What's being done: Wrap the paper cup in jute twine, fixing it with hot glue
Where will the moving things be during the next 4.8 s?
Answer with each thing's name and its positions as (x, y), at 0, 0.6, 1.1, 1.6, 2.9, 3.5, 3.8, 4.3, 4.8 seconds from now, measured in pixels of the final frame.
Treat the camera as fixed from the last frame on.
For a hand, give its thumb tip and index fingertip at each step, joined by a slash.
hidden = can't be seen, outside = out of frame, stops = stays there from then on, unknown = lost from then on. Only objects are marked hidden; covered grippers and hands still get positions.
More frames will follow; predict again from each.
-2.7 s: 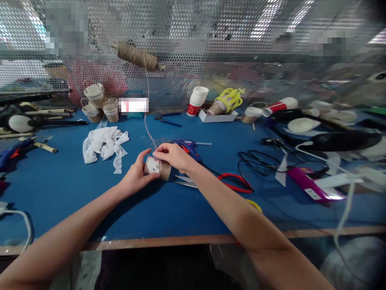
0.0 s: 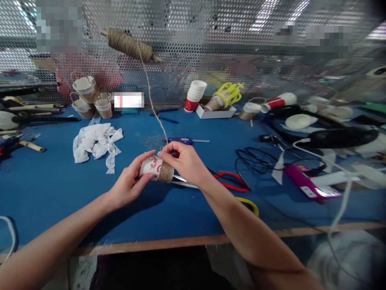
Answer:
paper cup partly wrapped in twine: (157, 169) (157, 171) (151, 171) (152, 169) (165, 213) (154, 173) (153, 171) (151, 166) (150, 167)
blue hot glue gun: (183, 142) (183, 142) (183, 142) (183, 142) (183, 142) (181, 145) (193, 127) (183, 162) (182, 167)
jute twine strand: (163, 130) (154, 133) (150, 137) (146, 136) (129, 143) (150, 130) stops
spool of jute twine: (130, 46) (130, 46) (130, 46) (130, 46) (134, 47) (126, 63) stops
left hand: (152, 174)/(152, 152) (152, 176)/(155, 156) (155, 171)/(153, 153) (154, 173)/(153, 153) (164, 219)/(181, 188) (154, 176)/(156, 151) (153, 175)/(154, 150) (150, 170)/(148, 146) (150, 170)/(148, 147)
right hand: (158, 153)/(163, 157) (156, 156)/(159, 160) (148, 163)/(155, 162) (157, 151)/(161, 153) (142, 176)/(135, 176) (187, 154)/(188, 152) (193, 145)/(193, 138) (179, 169)/(185, 175) (180, 175)/(185, 180)

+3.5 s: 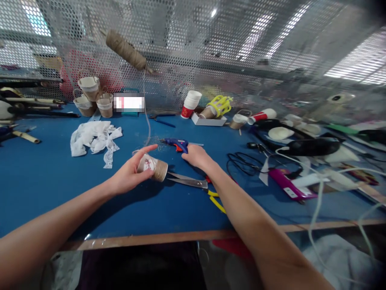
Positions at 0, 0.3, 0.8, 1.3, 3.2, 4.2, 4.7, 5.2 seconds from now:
blue hot glue gun: (178, 145) (191, 127) (182, 156) (181, 162) (184, 161) (184, 161) (182, 163) (182, 165)
left hand: (153, 170)/(155, 147) (151, 169)/(154, 146) (149, 165)/(148, 143) (148, 166)/(148, 144) (148, 170)/(152, 148) (148, 169)/(152, 148) unknown
right hand: (183, 155)/(184, 154) (190, 145)/(189, 139) (177, 165)/(183, 170) (177, 171)/(182, 176) (181, 168)/(180, 170) (180, 169)/(180, 170) (179, 170)/(178, 173) (180, 173)/(177, 173)

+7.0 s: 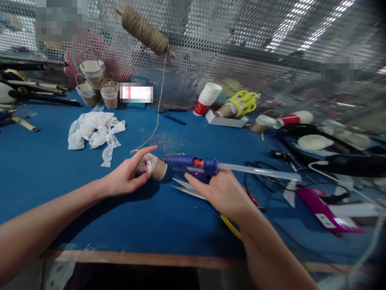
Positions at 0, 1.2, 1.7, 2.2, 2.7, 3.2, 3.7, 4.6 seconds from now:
paper cup partly wrapped in twine: (153, 167) (153, 177) (159, 180) (161, 184) (163, 186) (161, 186) (158, 184) (160, 182)
blue hot glue gun: (194, 166) (195, 156) stops
jute twine strand: (157, 123) (151, 131) (156, 135) (159, 138) stops
left hand: (149, 172)/(155, 147) (155, 182)/(161, 152) (157, 187)/(164, 153) (156, 191)/(167, 159) (154, 196)/(171, 166) (156, 192)/(168, 161) (156, 175)/(163, 157) (160, 186)/(165, 158)
right hand: (187, 175)/(189, 179) (150, 167)/(153, 169) (168, 157)/(171, 163) (168, 162)/(171, 169) (165, 170)/(169, 171) stops

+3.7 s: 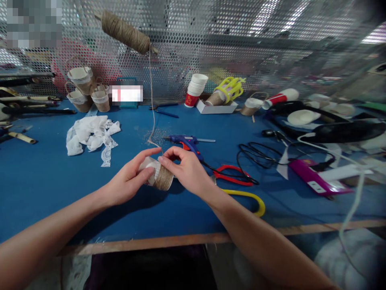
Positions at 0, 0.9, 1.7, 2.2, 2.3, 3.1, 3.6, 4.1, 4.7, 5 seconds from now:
paper cup partly wrapped in twine: (157, 175) (158, 172) (153, 173) (154, 176) (154, 175) (151, 165) stops
blue hot glue gun: (186, 142) (186, 142) (186, 142) (186, 142) (186, 142) (186, 141) (192, 140) (190, 155) (189, 159) (189, 159)
jute twine strand: (153, 132) (154, 132) (155, 132) (150, 131) (150, 130) (151, 122) stops
left hand: (154, 166)/(159, 150) (158, 175)/(161, 150) (157, 174)/(158, 152) (156, 179)/(161, 154) (156, 178)/(160, 159) (151, 171)/(151, 160) (151, 172)/(150, 159) stops
right hand: (160, 156)/(164, 163) (160, 159)/(165, 163) (156, 164)/(161, 169) (154, 164)/(155, 165) (152, 166)/(155, 166) (191, 152)/(193, 149) (184, 155)/(185, 156) (184, 168)/(192, 176) (183, 170)/(179, 170) (184, 170)/(183, 172)

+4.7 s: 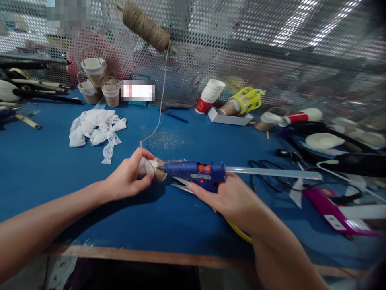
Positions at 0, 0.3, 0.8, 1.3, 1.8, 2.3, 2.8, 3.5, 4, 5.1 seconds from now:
blue hot glue gun: (197, 172) (198, 172) (197, 172) (196, 173) (198, 170) (197, 166) (198, 163) (199, 169) (199, 168) (194, 163)
left hand: (153, 175)/(151, 161) (153, 175)/(151, 161) (152, 174)/(152, 160) (153, 174)/(152, 161) (151, 177)/(152, 162) (150, 178)/(154, 165) (150, 181)/(157, 172) (149, 178)/(153, 165) (150, 177)/(153, 164) (150, 179)/(155, 167)
right hand: (187, 181)/(183, 179) (189, 181)/(186, 183) (188, 182)/(188, 186) (188, 185)/(187, 186) (189, 179)/(187, 182) (187, 176)/(194, 182) (190, 177)/(206, 191) (190, 182)/(205, 194) (189, 179)/(207, 194) (186, 176)/(199, 187)

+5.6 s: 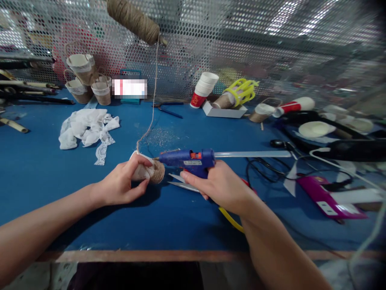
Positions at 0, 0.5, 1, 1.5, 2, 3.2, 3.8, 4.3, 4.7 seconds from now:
paper cup partly wrapped in twine: (149, 170) (149, 169) (146, 167) (147, 167) (148, 168) (153, 180) (157, 185) (157, 186) (158, 190)
blue hot glue gun: (189, 160) (192, 163) (189, 169) (190, 165) (186, 157) (189, 148) stops
jute twine strand: (152, 121) (152, 121) (152, 121) (152, 121) (152, 121) (153, 129) (174, 132) (175, 133) (170, 134)
left hand: (145, 179)/(150, 166) (146, 176)/(147, 162) (147, 174)/(146, 160) (146, 173)/(145, 159) (146, 174)/(146, 160) (150, 191)/(159, 176) (155, 193)/(158, 166) (155, 192)/(159, 165) (154, 197)/(160, 172)
right hand: (181, 173)/(197, 185) (183, 175)/(189, 183) (182, 180)/(183, 185) (183, 177)/(190, 184) (178, 170)/(195, 184) (149, 149)/(149, 154) (169, 146)/(169, 152) (172, 147)/(171, 154) (166, 151)/(166, 159)

